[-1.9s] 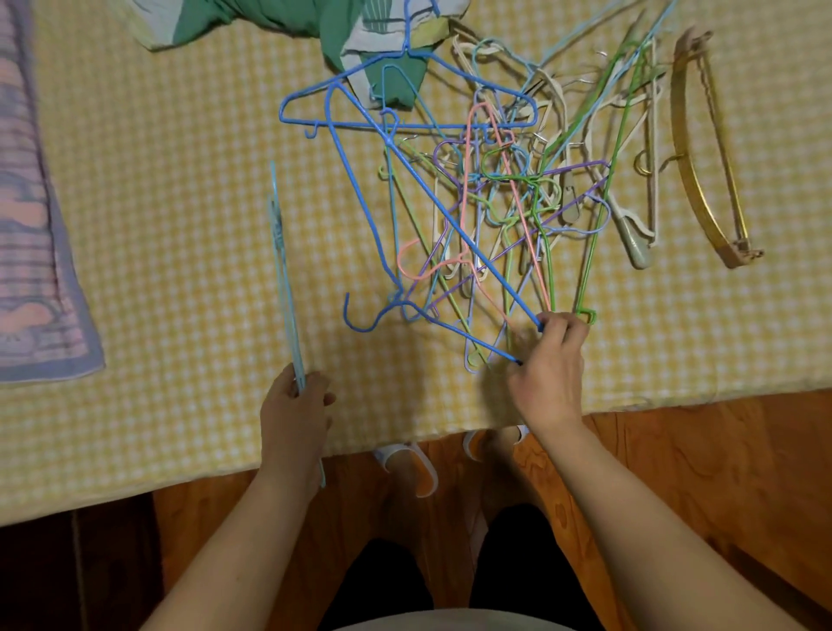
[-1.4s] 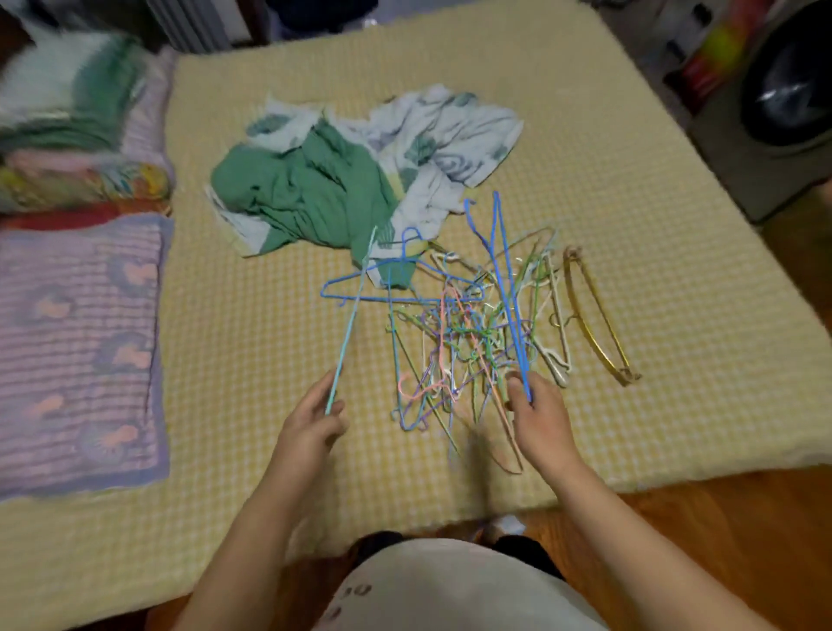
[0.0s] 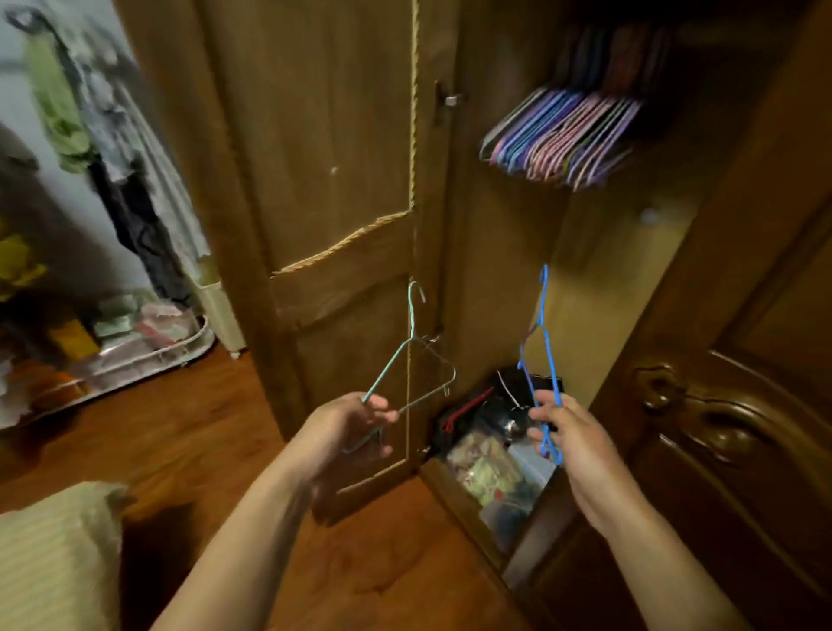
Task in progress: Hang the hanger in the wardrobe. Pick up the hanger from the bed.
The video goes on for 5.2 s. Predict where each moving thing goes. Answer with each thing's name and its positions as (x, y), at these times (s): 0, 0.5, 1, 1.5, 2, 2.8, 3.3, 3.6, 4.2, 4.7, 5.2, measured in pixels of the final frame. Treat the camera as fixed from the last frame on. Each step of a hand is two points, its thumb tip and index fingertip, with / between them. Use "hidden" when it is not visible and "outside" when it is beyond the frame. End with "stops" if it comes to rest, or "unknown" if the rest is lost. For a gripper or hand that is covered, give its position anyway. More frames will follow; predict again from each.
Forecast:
pale turquoise hanger: (406, 380) (513, 247) (518, 180) (493, 163) (625, 82) (607, 133) (607, 133) (607, 133) (607, 133) hidden hidden
blue hanger: (541, 362) (602, 240) (627, 169) (610, 166) (653, 114) (635, 140) (626, 108) (621, 113) (597, 128) hidden hidden
left hand: (380, 421)/(388, 406) (474, 268)/(487, 271) (483, 198)/(493, 209) (461, 171)/(468, 180) (620, 116)/(616, 128) (567, 156)/(591, 144) (519, 143)/(533, 137) (513, 142)/(526, 136) (410, 227)/(421, 222) outside unknown
right hand: (536, 414)/(528, 398) (606, 289)/(589, 278) (641, 213)/(620, 206) (625, 207)/(608, 201) (671, 149)/(649, 150) (648, 175)/(633, 177) (633, 132)/(617, 154) (617, 131)/(615, 151) (439, 210)/(426, 205) (82, 525)/(70, 552) outside

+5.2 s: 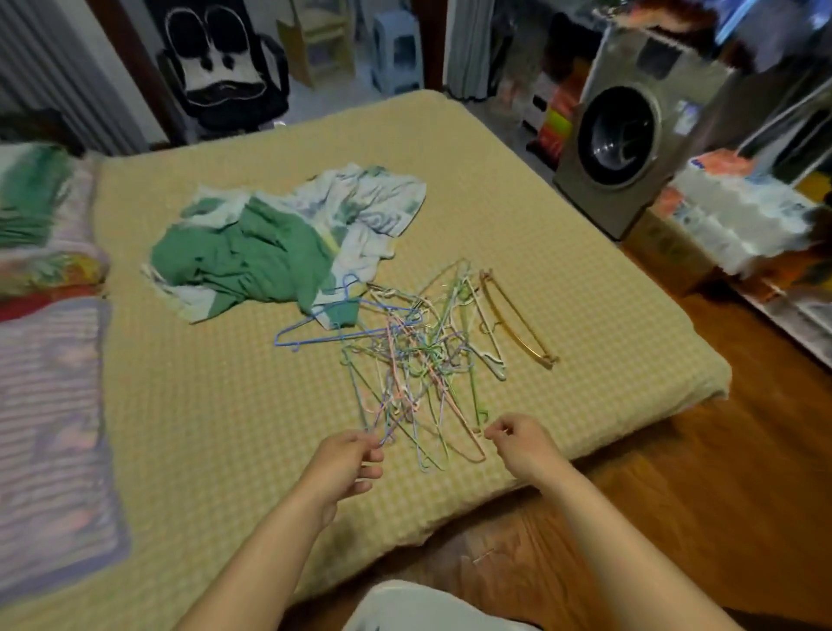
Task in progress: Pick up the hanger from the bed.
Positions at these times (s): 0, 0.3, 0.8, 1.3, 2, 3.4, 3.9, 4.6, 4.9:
pink hanger: (426, 384) (426, 384) (426, 384) (442, 359) (455, 342) (414, 331) (469, 307) (274, 438) (313, 441)
bright green hanger: (458, 351) (458, 351) (458, 351) (458, 351) (462, 361) (450, 359) (437, 364) stops
left hand: (368, 448)/(380, 443) (362, 453)/(367, 455) (387, 467)/(394, 462) (401, 432)/(410, 428) (456, 399)/(463, 397) (453, 405)/(457, 405) (451, 422)/(455, 423) (332, 448)/(301, 436) (333, 465)/(318, 466)
right hand: (490, 432)/(487, 443) (483, 447)/(482, 458) (454, 434)/(466, 405) (465, 419)/(449, 401) (477, 401)/(462, 396) (459, 387)/(441, 383) (478, 373)/(464, 367) (438, 434)/(467, 404) (448, 427)/(462, 414)

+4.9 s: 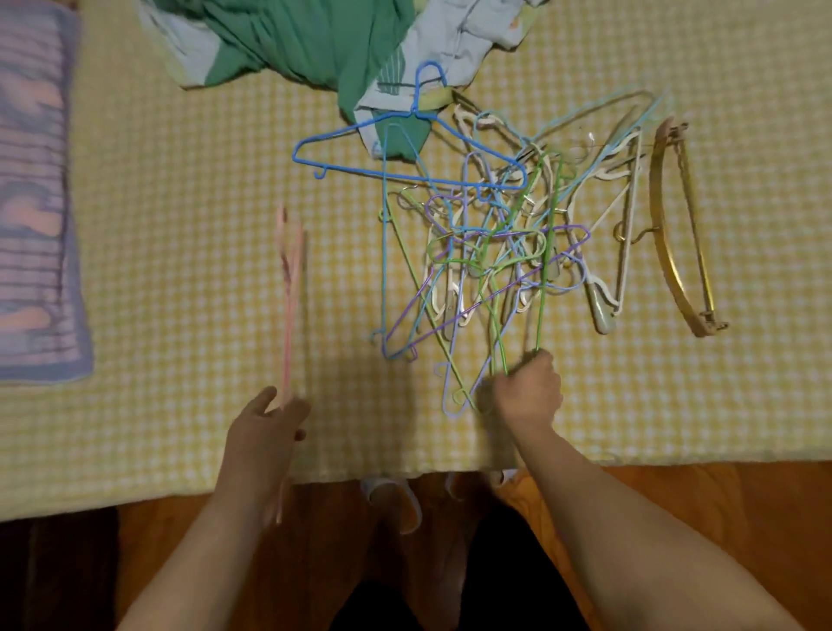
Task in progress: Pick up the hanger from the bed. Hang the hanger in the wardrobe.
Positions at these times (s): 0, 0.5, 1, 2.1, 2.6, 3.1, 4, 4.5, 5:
pink hanger: (289, 345) (406, 234) outside hidden hidden hidden hidden hidden hidden
bright green hanger: (523, 267) (821, 245) hidden hidden hidden hidden hidden hidden hidden
left hand: (304, 398)/(289, 383) (404, 404)/(436, 336) outside unknown
right hand: (501, 377)/(530, 362) (765, 404)/(777, 376) outside unknown

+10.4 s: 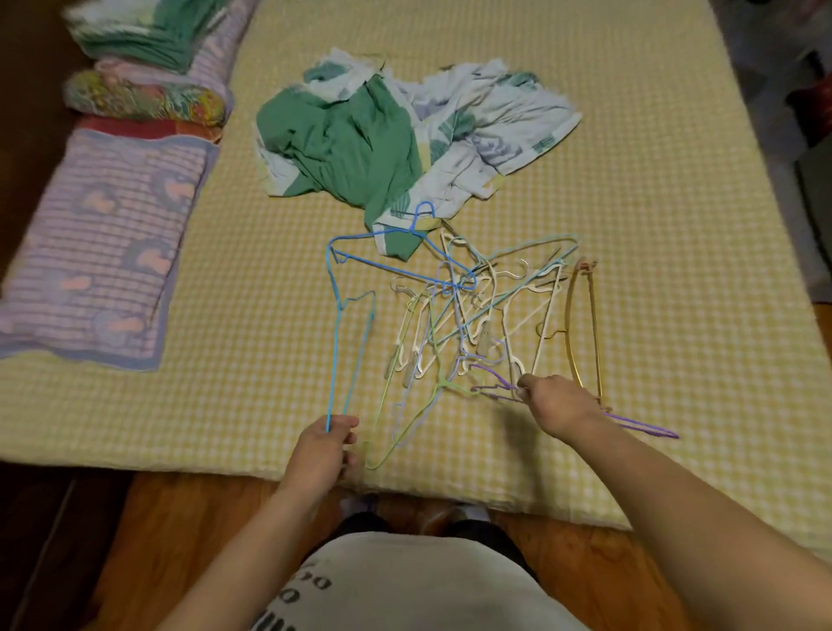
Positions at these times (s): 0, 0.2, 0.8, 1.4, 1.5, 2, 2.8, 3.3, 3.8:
sky blue hanger: (348, 345) (347, 352) (332, 338) (437, 288) (461, 332) outside hidden hidden hidden
purple hanger: (572, 406) (570, 399) (580, 386) (539, 355) (523, 405) outside hidden hidden hidden
left hand: (347, 423)/(361, 424) (338, 429)/(353, 431) (326, 420)/(342, 418) (392, 365)/(413, 387) (387, 398)/(408, 426) outside unknown
right hand: (522, 387)/(525, 388) (535, 381)/(521, 376) (551, 360)/(538, 355) (554, 373)/(544, 361) (547, 408)/(538, 397) outside unknown

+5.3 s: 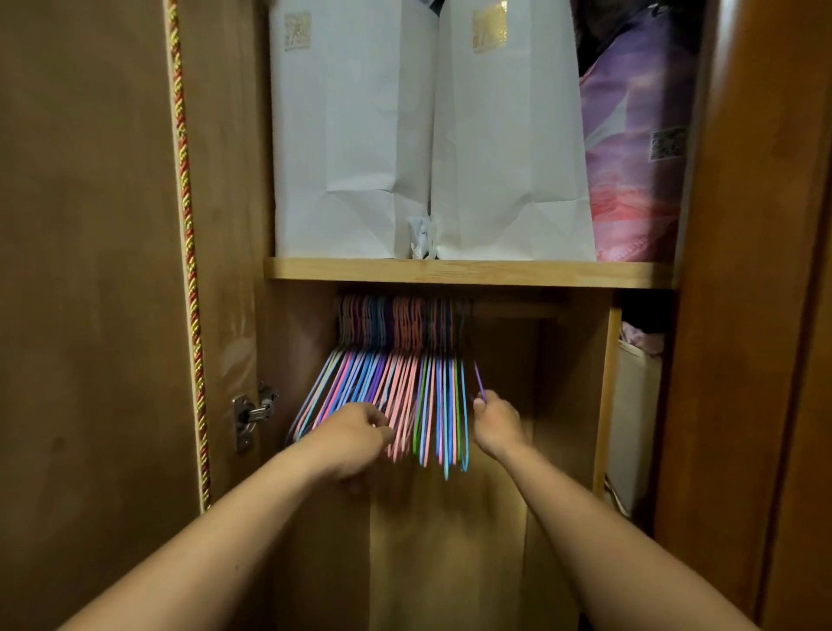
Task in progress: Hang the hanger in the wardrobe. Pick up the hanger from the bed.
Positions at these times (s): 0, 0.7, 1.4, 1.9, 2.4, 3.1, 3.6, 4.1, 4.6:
left hand: (390, 427)/(390, 429) (354, 459)/(358, 471) unknown
right hand: (482, 396)/(476, 399) (433, 417)/(425, 398) unknown

